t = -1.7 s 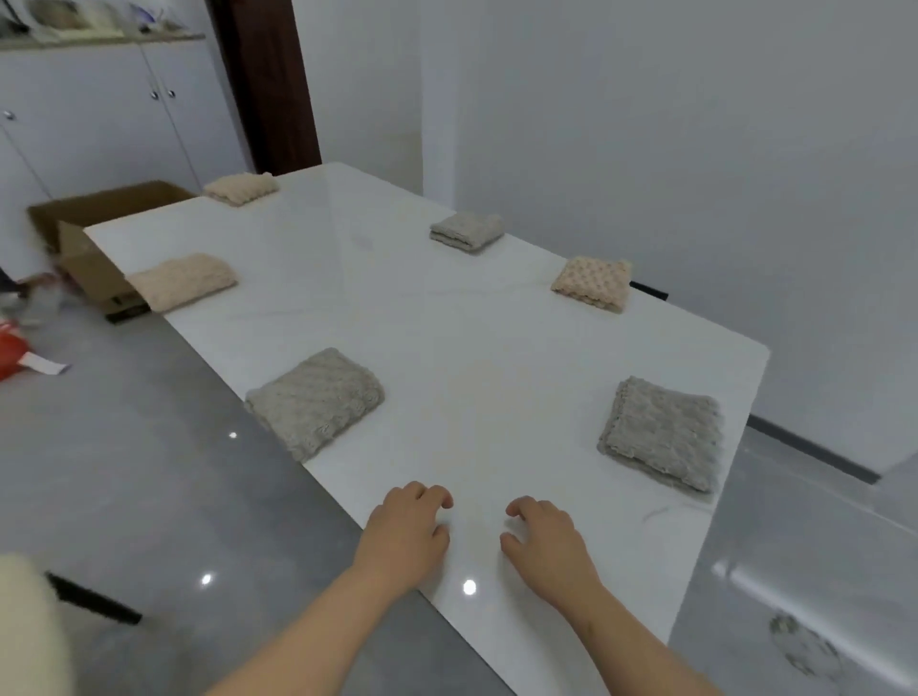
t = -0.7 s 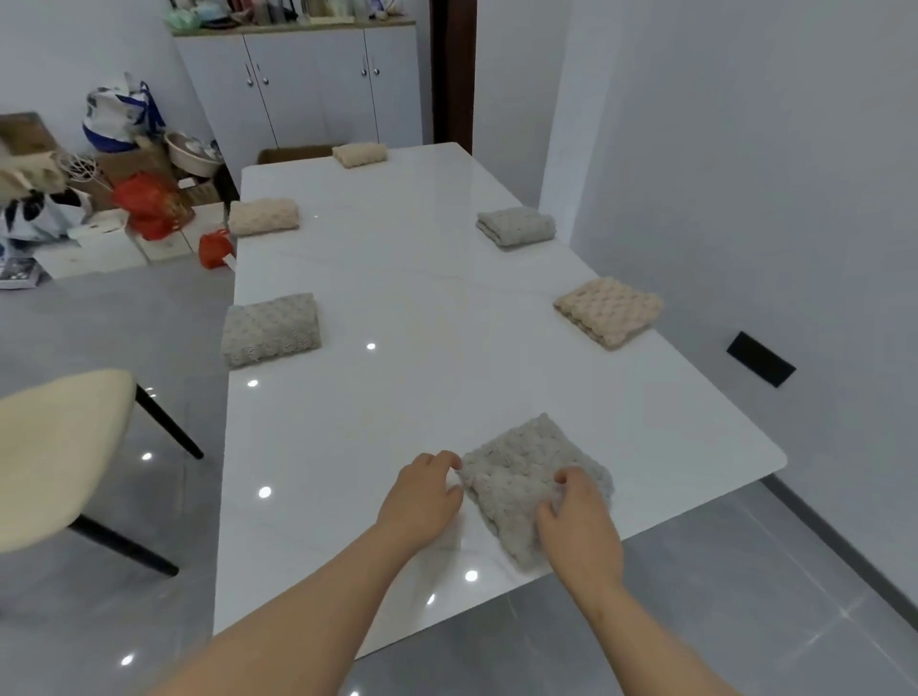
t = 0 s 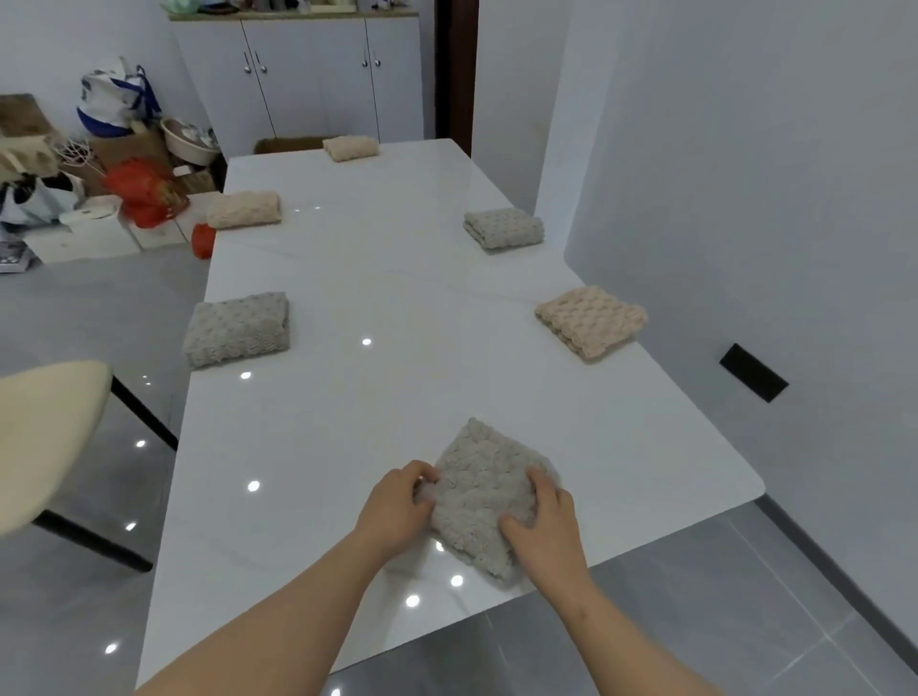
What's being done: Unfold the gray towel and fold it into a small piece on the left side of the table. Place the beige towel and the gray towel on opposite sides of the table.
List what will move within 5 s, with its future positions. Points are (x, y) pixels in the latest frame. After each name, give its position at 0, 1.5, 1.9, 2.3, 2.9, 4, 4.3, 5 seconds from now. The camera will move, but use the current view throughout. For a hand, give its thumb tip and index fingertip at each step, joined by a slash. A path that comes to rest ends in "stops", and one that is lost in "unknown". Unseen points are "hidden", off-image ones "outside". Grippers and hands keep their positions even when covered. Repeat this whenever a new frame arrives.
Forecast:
gray folded towel: (486, 494) (467, 474) (472, 474) (474, 476) (466, 458) stops
left hand: (429, 494)/(440, 478) (434, 489)/(418, 480) (452, 484)/(443, 449) (439, 490)/(419, 455) (433, 467)/(413, 436) (461, 427)/(463, 402) (520, 438)/(529, 417) (735, 437)/(727, 419)
right hand: (502, 513)/(524, 462) (518, 479)/(509, 442) (510, 478)/(499, 439) (530, 478)/(519, 445) (519, 457)/(504, 428) (532, 447)/(529, 416) (576, 465)/(574, 434) (778, 452)/(757, 427)

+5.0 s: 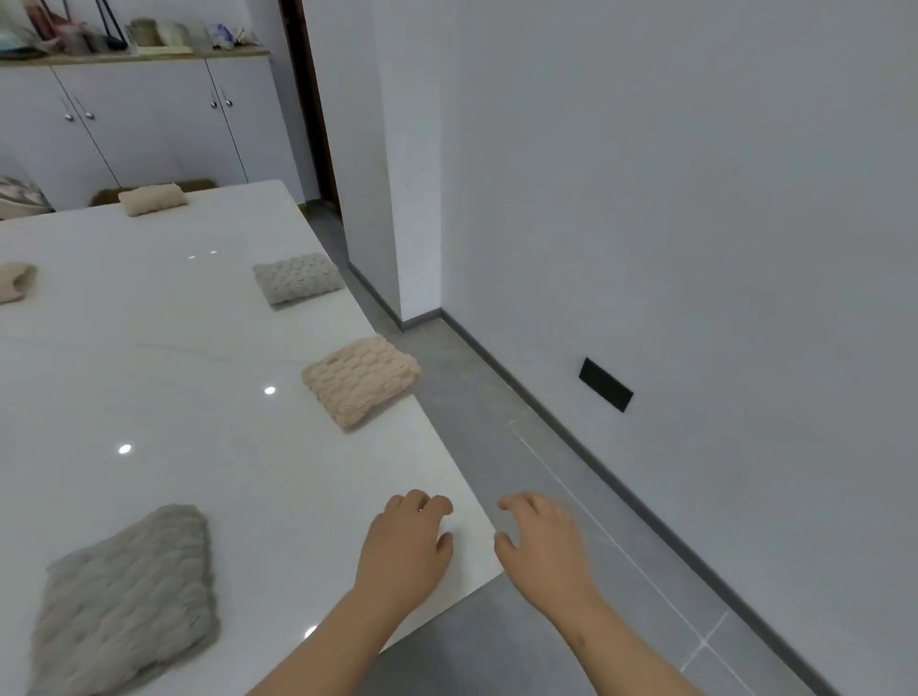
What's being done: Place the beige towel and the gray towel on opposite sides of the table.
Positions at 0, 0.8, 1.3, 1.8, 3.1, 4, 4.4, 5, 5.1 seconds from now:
beige folded towel: (360, 379) (360, 379) (360, 379) (368, 368) (333, 327) (314, 312) (314, 297) (321, 309) (322, 310)
left hand: (449, 516)/(454, 489) (497, 364)/(493, 352) (425, 332)/(424, 334) (378, 361)/(369, 372) (304, 322)/(273, 338) (312, 319)/(288, 322) (310, 306)/(285, 307) (290, 317)/(272, 329) (292, 322)/(274, 330)
right hand: (498, 524)/(491, 491) (520, 362)/(510, 349) (447, 329)/(432, 323) (389, 323)/(369, 324) (325, 303)/(321, 305) (297, 293)/(296, 302) (299, 280)/(298, 283) (303, 288)/(289, 300) (304, 291)/(288, 301)

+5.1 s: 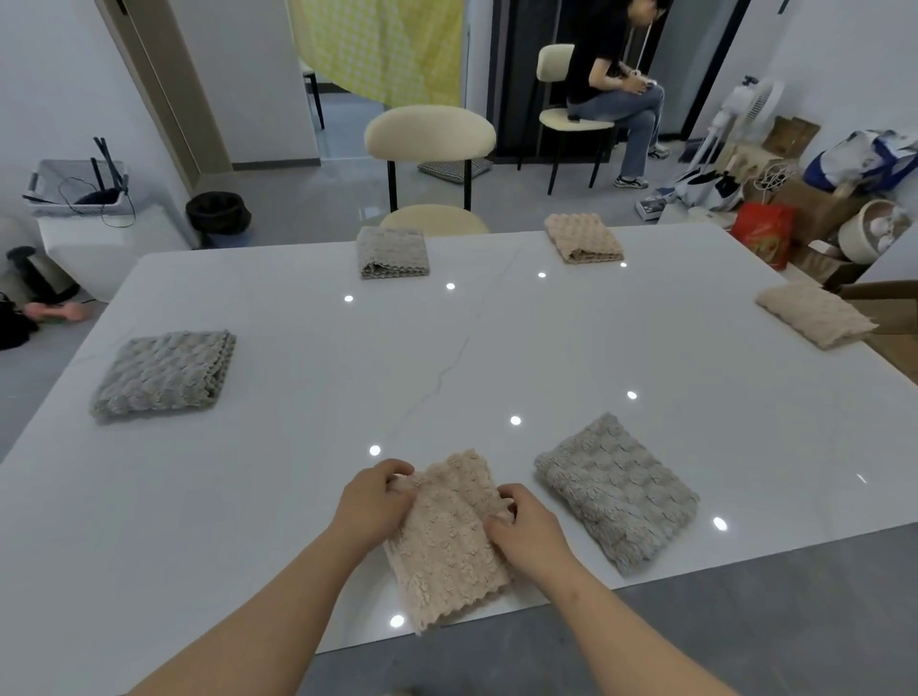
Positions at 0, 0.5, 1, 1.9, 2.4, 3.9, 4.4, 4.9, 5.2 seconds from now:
beige folded towel: (446, 540) (446, 542) (443, 546) (436, 548) (435, 549) (417, 549) stops
gray folded towel: (617, 491) (617, 491) (617, 491) (617, 491) (617, 491) (630, 497) (695, 488) (720, 494) (716, 494)
left hand: (408, 485)/(414, 463) (399, 517)/(391, 482) (419, 557)/(408, 509) (401, 571)/(390, 502) (400, 548)/(397, 498) (640, 467)/(627, 438) (702, 446)/(709, 416) (752, 468)/(754, 438) (746, 473)/(742, 448)
right hand: (487, 509)/(485, 485) (485, 519)/(499, 536) (478, 524)/(502, 550) (481, 540)/(471, 531) (478, 525)/(477, 516) (705, 482)/(699, 457) (760, 449)/(773, 462) (814, 473)/(800, 455) (809, 469)/(790, 451)

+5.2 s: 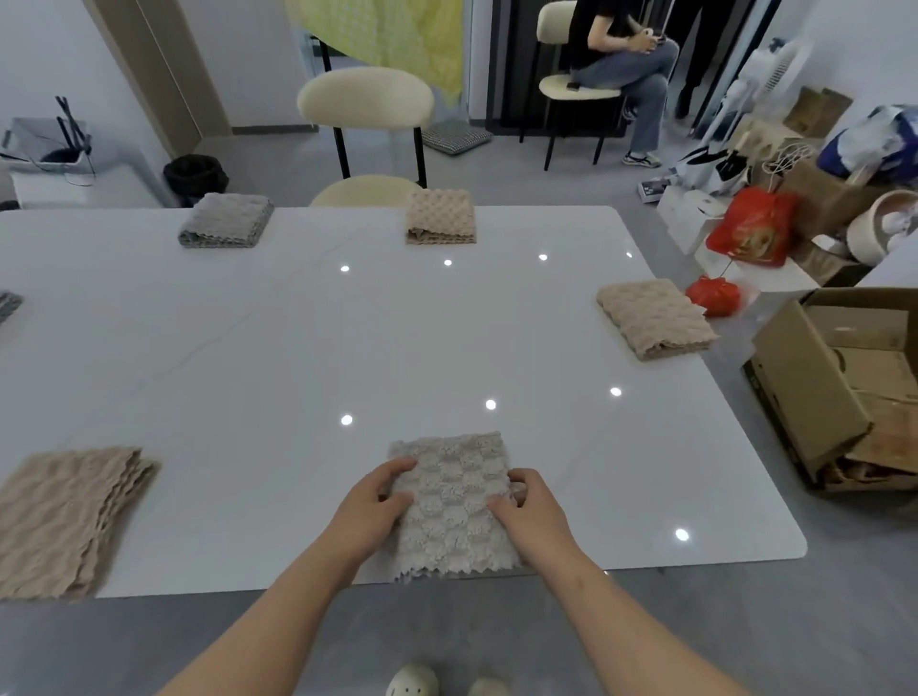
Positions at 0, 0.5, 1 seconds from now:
left hand: (411, 487)/(423, 459) (424, 504)/(424, 458) (423, 501)/(420, 456)

